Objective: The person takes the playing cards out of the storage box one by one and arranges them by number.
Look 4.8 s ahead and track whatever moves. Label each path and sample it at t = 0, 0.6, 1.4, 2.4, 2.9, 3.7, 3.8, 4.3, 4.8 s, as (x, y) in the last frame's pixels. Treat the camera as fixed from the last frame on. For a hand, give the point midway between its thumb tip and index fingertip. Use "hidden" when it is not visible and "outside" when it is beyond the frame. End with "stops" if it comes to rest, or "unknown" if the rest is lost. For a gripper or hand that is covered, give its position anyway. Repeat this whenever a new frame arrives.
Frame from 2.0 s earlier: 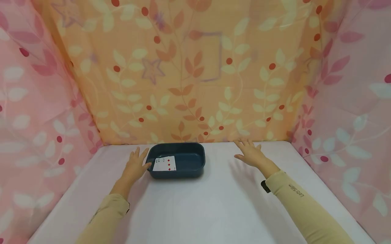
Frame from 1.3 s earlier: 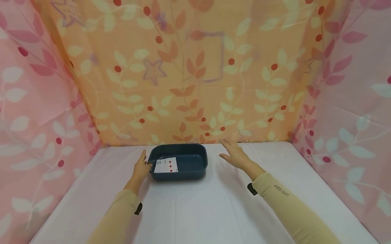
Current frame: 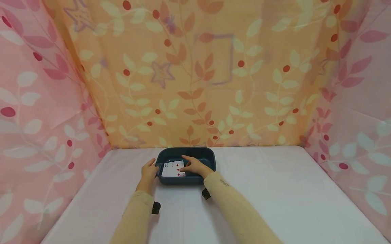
three of diamonds playing card: (178, 169) (177, 169) (180, 168) (184, 161) (196, 157) (215, 152) (216, 152) (225, 153) (227, 160)
right hand: (178, 163) (178, 169) (181, 171) (185, 157) (198, 150) (216, 146) (218, 146) (229, 147) (229, 154)

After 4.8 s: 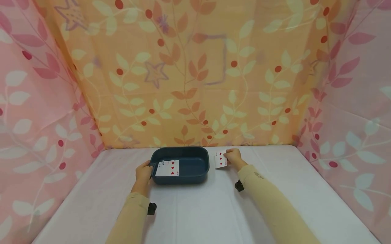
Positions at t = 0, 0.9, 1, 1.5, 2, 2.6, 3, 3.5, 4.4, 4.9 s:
right hand: (224, 154) (229, 154) (230, 153) (224, 147) (205, 149) (193, 152) (183, 156) (175, 165) (176, 170) (175, 164)

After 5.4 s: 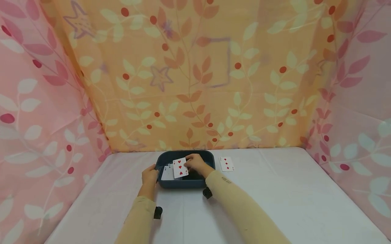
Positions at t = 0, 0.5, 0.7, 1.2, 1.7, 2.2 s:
three of hearts playing card: (180, 167) (190, 162) (193, 160) (201, 159) (208, 158) (218, 157)
right hand: (183, 162) (193, 155) (197, 154) (205, 153) (212, 152) (223, 151)

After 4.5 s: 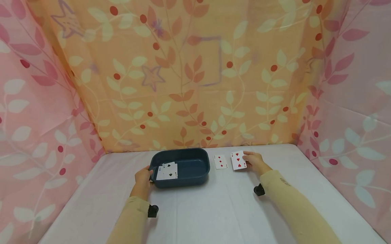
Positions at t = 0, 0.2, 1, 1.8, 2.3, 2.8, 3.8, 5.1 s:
right hand: (243, 156) (243, 156) (244, 156) (244, 159) (246, 156) (237, 152) (210, 151) (175, 165)

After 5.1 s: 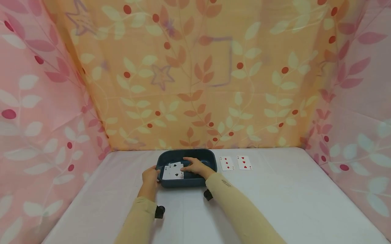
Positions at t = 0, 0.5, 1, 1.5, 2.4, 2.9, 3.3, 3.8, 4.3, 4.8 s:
two of clubs playing card: (176, 170) (176, 170) (178, 170) (183, 169) (183, 166) (192, 160) (197, 157) (215, 158) (230, 166) (233, 177)
right hand: (181, 165) (176, 168) (179, 169) (182, 171) (185, 170) (195, 163) (204, 161) (221, 161) (236, 170) (238, 182)

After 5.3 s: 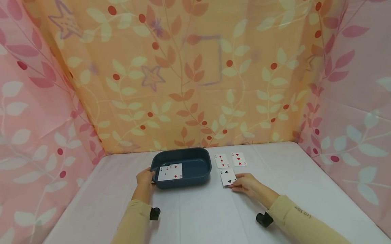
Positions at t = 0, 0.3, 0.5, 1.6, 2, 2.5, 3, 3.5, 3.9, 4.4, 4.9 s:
right hand: (234, 182) (236, 182) (237, 183) (236, 181) (235, 178) (221, 160) (201, 157) (184, 161) (177, 168) (178, 172) (179, 172)

